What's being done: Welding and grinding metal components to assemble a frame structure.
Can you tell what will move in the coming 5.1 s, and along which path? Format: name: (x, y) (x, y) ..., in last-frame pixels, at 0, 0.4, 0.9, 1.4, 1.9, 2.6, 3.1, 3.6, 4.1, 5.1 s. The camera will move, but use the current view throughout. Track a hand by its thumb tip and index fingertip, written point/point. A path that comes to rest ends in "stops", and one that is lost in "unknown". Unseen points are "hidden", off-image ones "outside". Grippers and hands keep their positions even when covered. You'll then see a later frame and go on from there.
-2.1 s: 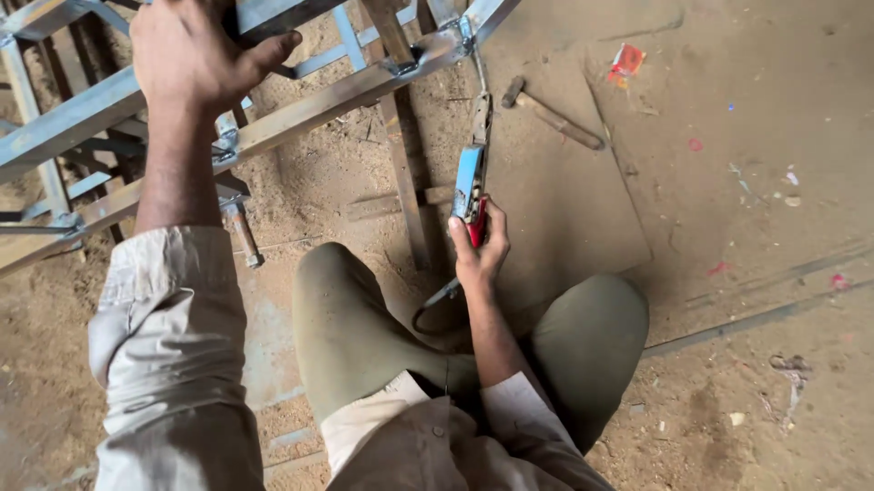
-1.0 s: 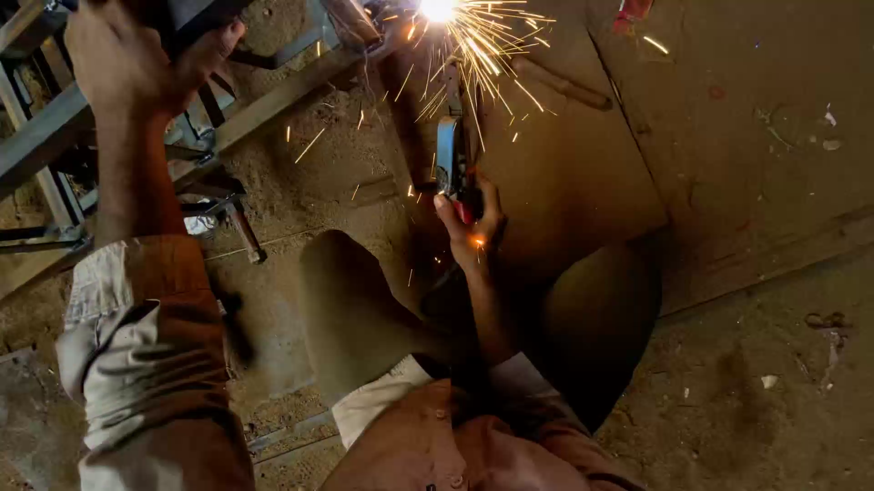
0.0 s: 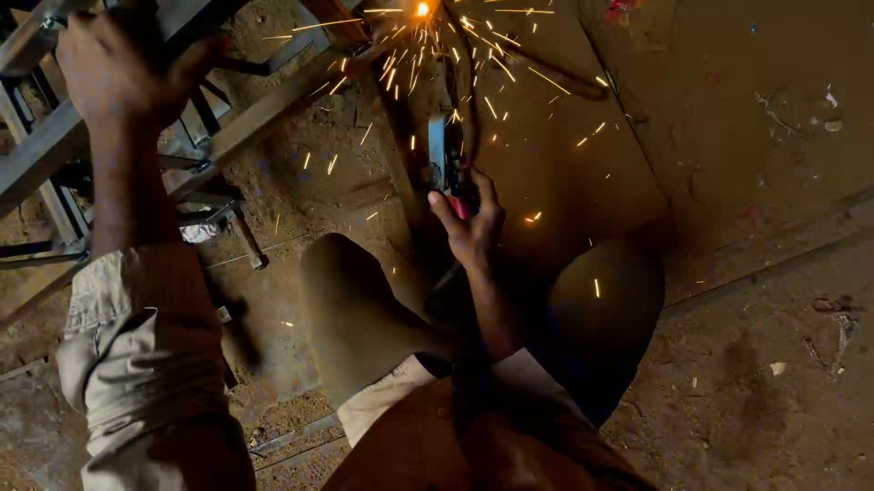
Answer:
left hand: (206, 59)/(119, 16) (215, 49)/(152, 39) (209, 58)/(129, 13) (205, 56)/(157, 26) (219, 49)/(161, 23) (220, 54)/(148, 22) (214, 57)/(146, 33) (216, 54)/(152, 26) (211, 60)/(166, 39) (208, 61)/(153, 13)

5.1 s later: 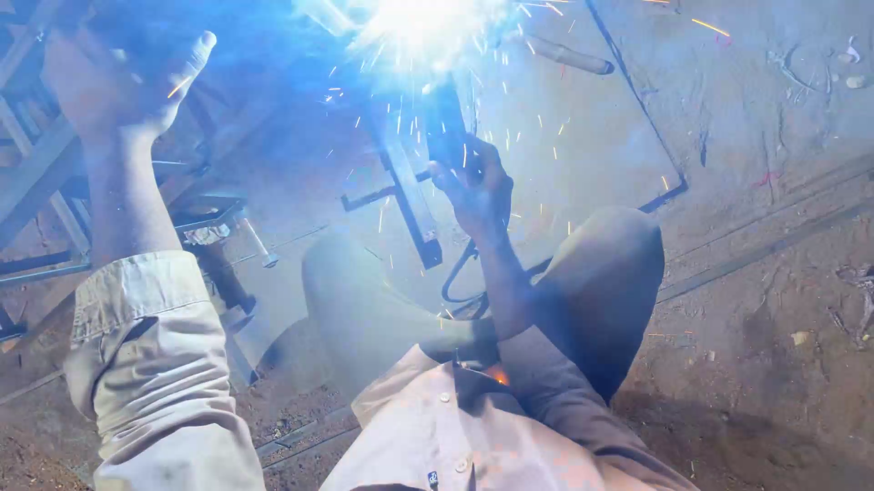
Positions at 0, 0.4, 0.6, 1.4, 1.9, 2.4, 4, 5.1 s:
red and blue electrode holder: (445, 117) (446, 115) (446, 116) (444, 115) (457, 115) (441, 117) (499, 124) (608, 172)
left hand: (191, 60)/(131, 14) (199, 53)/(128, 23) (200, 57)/(144, 37) (190, 59)/(147, 56) (189, 60)/(145, 61) (190, 67)/(128, 22) unknown
right hand: (432, 166)/(463, 137) (433, 167)/(465, 138) (433, 166)/(463, 138) (430, 167)/(464, 139) (442, 163)/(464, 143) (430, 168)/(456, 144) (485, 142)/(485, 142) (630, 177)/(650, 158)

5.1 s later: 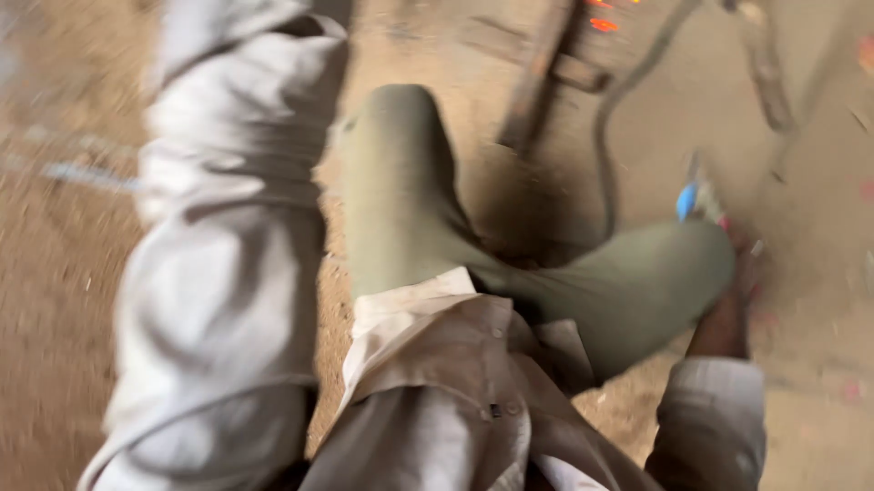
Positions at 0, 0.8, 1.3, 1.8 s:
red and blue electrode holder: (699, 202) (782, 200) outside (753, 172)
long welding rod: outside outside (345, 49) (327, 55)

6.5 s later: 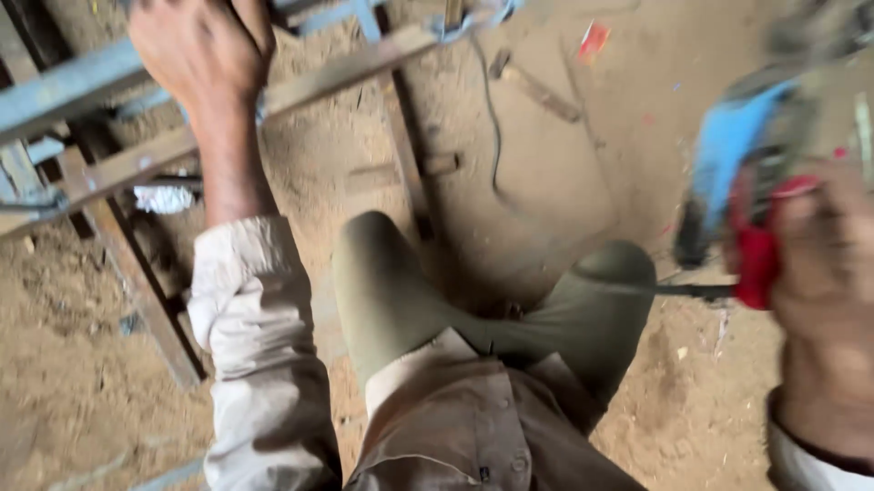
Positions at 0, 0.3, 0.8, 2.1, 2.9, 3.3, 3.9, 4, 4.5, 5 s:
red and blue electrode holder: (751, 157) (722, 101) (723, 92) (714, 98) (652, 138) (815, 113) (711, 108) (711, 106) (709, 109) (705, 111)
right hand: (810, 202)/(764, 210) (754, 145)/(717, 139) (755, 132)/(717, 128) (747, 152)/(721, 131) (717, 174)/(709, 146) (835, 153)/(766, 155) (737, 162)/(701, 146) (735, 164)/(703, 143) (736, 166)/(696, 157) (732, 168)/(700, 156)

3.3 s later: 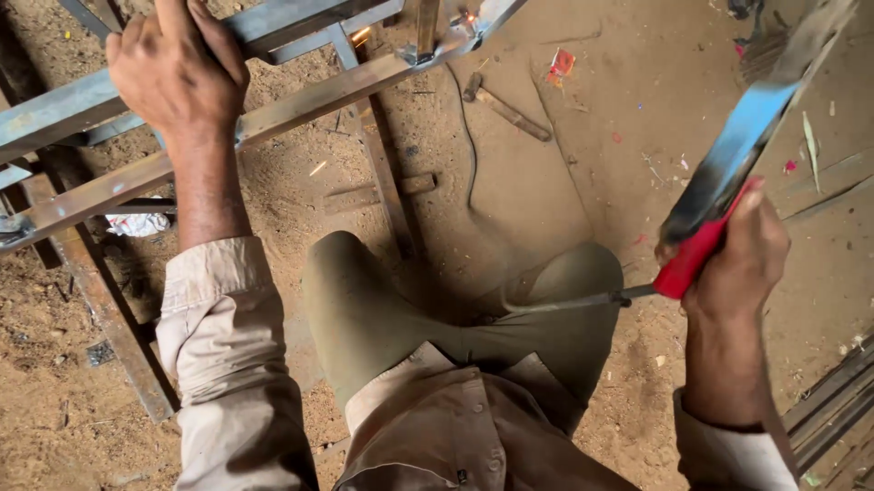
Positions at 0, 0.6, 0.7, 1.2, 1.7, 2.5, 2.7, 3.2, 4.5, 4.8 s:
red and blue electrode holder: (737, 157) (650, 152) (649, 150) (648, 153) (645, 155) (641, 153) (640, 154) (638, 155) stops
long welding rod: (532, 41) (558, 18) (557, 18) (570, 26) (562, 27) (563, 27) (563, 28) (563, 31) (557, 35) hidden
right hand: (757, 192)/(702, 192) (674, 200)/(645, 184) (673, 202)/(647, 182) (673, 205)/(641, 195) (671, 206)/(644, 193) (669, 203)/(642, 190) (668, 204)/(641, 192) stops

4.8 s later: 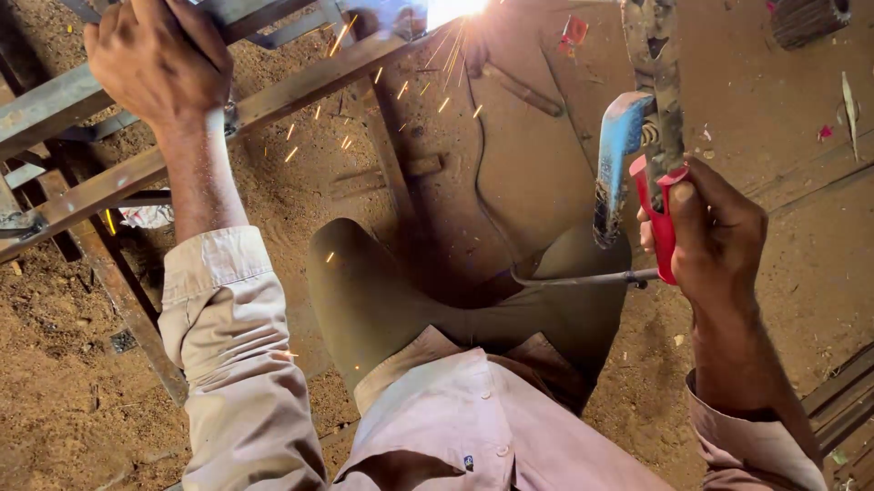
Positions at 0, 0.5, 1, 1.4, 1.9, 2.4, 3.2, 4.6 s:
left hand: (158, 2)/(172, 9) (160, 3)/(172, 14) outside/(174, 12) outside/(171, 14) outside/(172, 8) outside outside outside
right hand: (681, 181)/(657, 162) (681, 182)/(659, 158) (678, 181)/(653, 164) (677, 178)/(651, 162) (676, 179)/(651, 162) (676, 181)/(653, 162) (673, 180)/(647, 168) (666, 191)/(646, 173)

